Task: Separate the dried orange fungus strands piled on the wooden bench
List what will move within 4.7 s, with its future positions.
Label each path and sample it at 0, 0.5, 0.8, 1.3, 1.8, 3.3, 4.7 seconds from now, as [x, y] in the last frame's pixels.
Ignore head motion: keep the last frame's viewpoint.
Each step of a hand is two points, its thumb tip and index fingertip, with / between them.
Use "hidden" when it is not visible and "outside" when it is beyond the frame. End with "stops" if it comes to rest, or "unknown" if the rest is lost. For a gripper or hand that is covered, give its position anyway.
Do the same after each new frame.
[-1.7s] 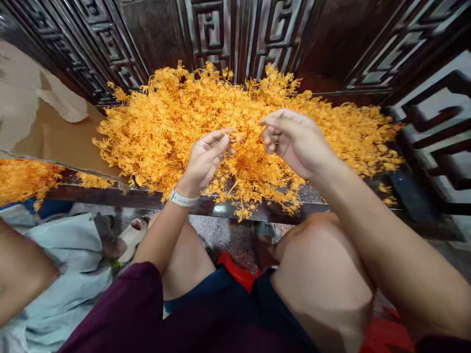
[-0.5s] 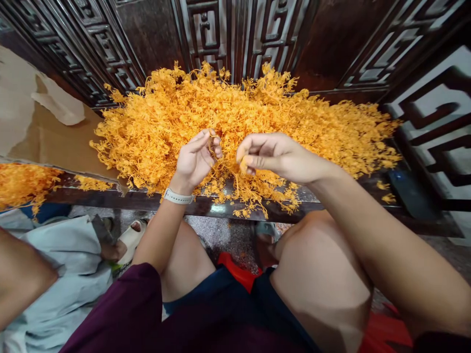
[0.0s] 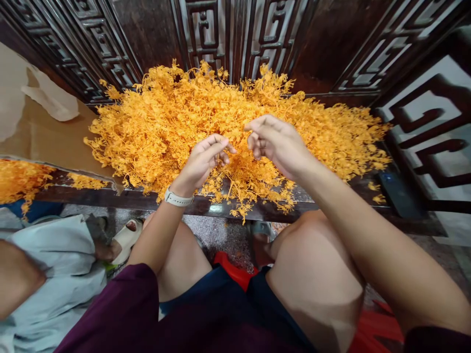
thin orange fungus stem: [230, 157] [237, 158] [228, 182] [212, 172] [197, 161] hidden hidden
small orange fungus piece: [246, 160] [250, 155] [253, 152] [333, 72] hidden hidden hidden
left hand: [228, 140]/[226, 147] [237, 155]/[239, 163] [220, 167]/[212, 173] [174, 122]/[184, 131] [149, 120]/[160, 125] [235, 167]/[233, 164] [173, 120]/[174, 124]
right hand: [249, 124]/[249, 131] [239, 146]/[242, 145] [241, 158]/[245, 155] [324, 97]/[299, 100] [213, 185]/[212, 180] unknown

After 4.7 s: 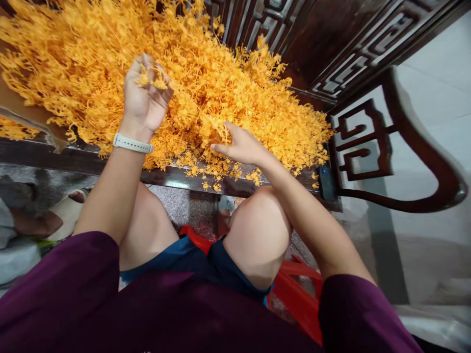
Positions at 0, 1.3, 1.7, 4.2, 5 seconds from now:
branching orange fungus sprig: [151, 78] outside [202, 64] [141, 100] [203, 150]
left hand: [152, 55]/[153, 63] outside [188, 29]/[206, 52] [98, 11]/[165, 54] [213, 145]/[223, 103]
right hand: [210, 146]/[218, 131] [280, 75]/[268, 97] [320, 71]/[305, 77] [241, 88]/[265, 52] [239, 97]/[234, 102]

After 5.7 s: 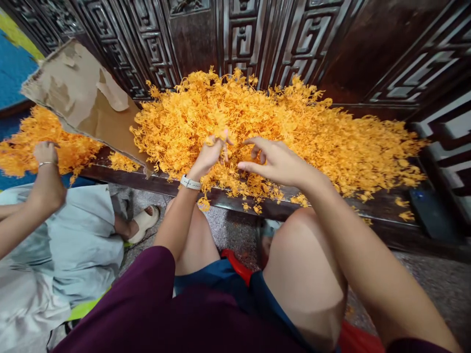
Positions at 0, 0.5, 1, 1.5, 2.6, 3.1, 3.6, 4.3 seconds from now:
branching orange fungus sprig: [219, 165] [231, 165] [240, 176] [247, 172] [250, 192] stops
left hand: [230, 130]/[230, 146] [252, 156]/[249, 150] [243, 147]/[230, 161] [259, 163]/[246, 165] [258, 149]/[259, 160] [259, 151]/[250, 166] [255, 151]/[258, 157] [254, 148]/[256, 166]
right hand: [240, 165]/[243, 144] [264, 126]/[260, 133] [244, 144]/[259, 129] [273, 125]/[270, 137] [259, 125]/[261, 150] [250, 133]/[253, 158] [257, 128]/[267, 150] [250, 133]/[257, 161]

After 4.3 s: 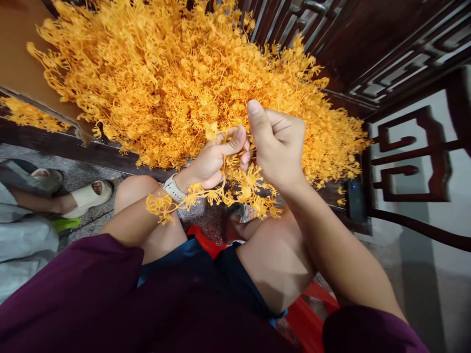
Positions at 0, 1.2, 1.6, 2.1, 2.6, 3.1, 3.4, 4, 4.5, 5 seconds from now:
branching orange fungus sprig: [230, 183] [219, 175] [202, 153] [179, 136] [181, 143] [184, 142] [197, 149] [218, 166] [226, 166] [229, 164]
left hand: [248, 124]/[245, 149] [232, 101]/[226, 128] [209, 94]/[224, 100] [177, 74]/[189, 78] [187, 82]/[195, 88] [189, 78]/[205, 81] [197, 68]/[224, 84] [244, 113]/[251, 114] [241, 110]/[238, 120] [252, 126]/[240, 130]
right hand: [250, 97]/[247, 142] [255, 101]/[266, 140] [318, 95]/[319, 115] [237, 210]/[243, 208] [218, 176]/[214, 164] [218, 168]/[224, 171] [244, 125]/[244, 121] [267, 88]/[260, 110] [249, 107]/[257, 107] [244, 116]/[248, 111]

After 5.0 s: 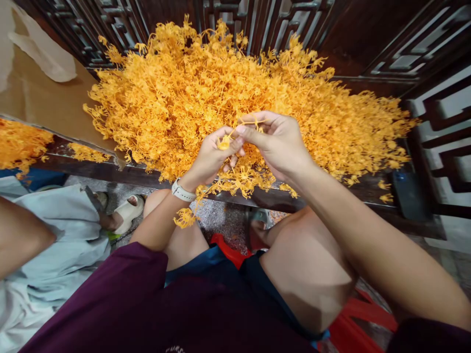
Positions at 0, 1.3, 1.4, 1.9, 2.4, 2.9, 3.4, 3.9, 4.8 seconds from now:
branching orange fungus sprig: [232, 172] [241, 182] [241, 182] [245, 188] [251, 184] [246, 178] [250, 181] [251, 182] [254, 184]
left hand: [247, 135]/[239, 140] [247, 133]/[248, 135] [252, 138]/[244, 131] [255, 156]/[262, 140] [256, 147]/[262, 155] [251, 143]/[257, 152] [249, 142]/[249, 141] [251, 146]/[249, 137] [244, 131]/[243, 160]
right hand: [236, 129]/[242, 123] [250, 102]/[252, 119] [251, 100]/[252, 120] [256, 97]/[257, 128] [247, 111]/[270, 137] [254, 100]/[261, 134] [246, 104]/[263, 134] [249, 104]/[266, 121] [234, 112]/[249, 117]

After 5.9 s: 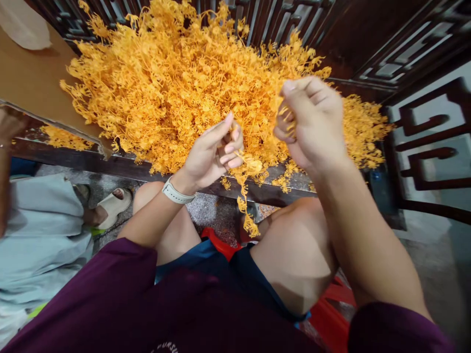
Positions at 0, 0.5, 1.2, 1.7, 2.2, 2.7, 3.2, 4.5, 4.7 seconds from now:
branching orange fungus sprig: [247, 172] [245, 168] [243, 169] [242, 168] [189, 150] [233, 155] [235, 152] [235, 165] [241, 167]
small orange fungus piece: hidden hidden hidden hidden hidden hidden hidden [364, 76] [352, 75]
left hand: [228, 102]/[238, 140] [220, 103]/[233, 131] [251, 130]/[246, 130] [238, 121]/[235, 139] [186, 87]/[197, 97] [228, 109]/[240, 112] [231, 112]/[241, 125] [199, 97]/[226, 109] [212, 104]/[233, 115]
right hand: [291, 75]/[292, 95] [262, 135]/[260, 127] [272, 117]/[271, 107] [253, 120]/[250, 128] [259, 193]/[243, 192] [243, 135]/[245, 113] [249, 136]/[252, 140] [345, 90]/[344, 85] [336, 79]/[337, 75]

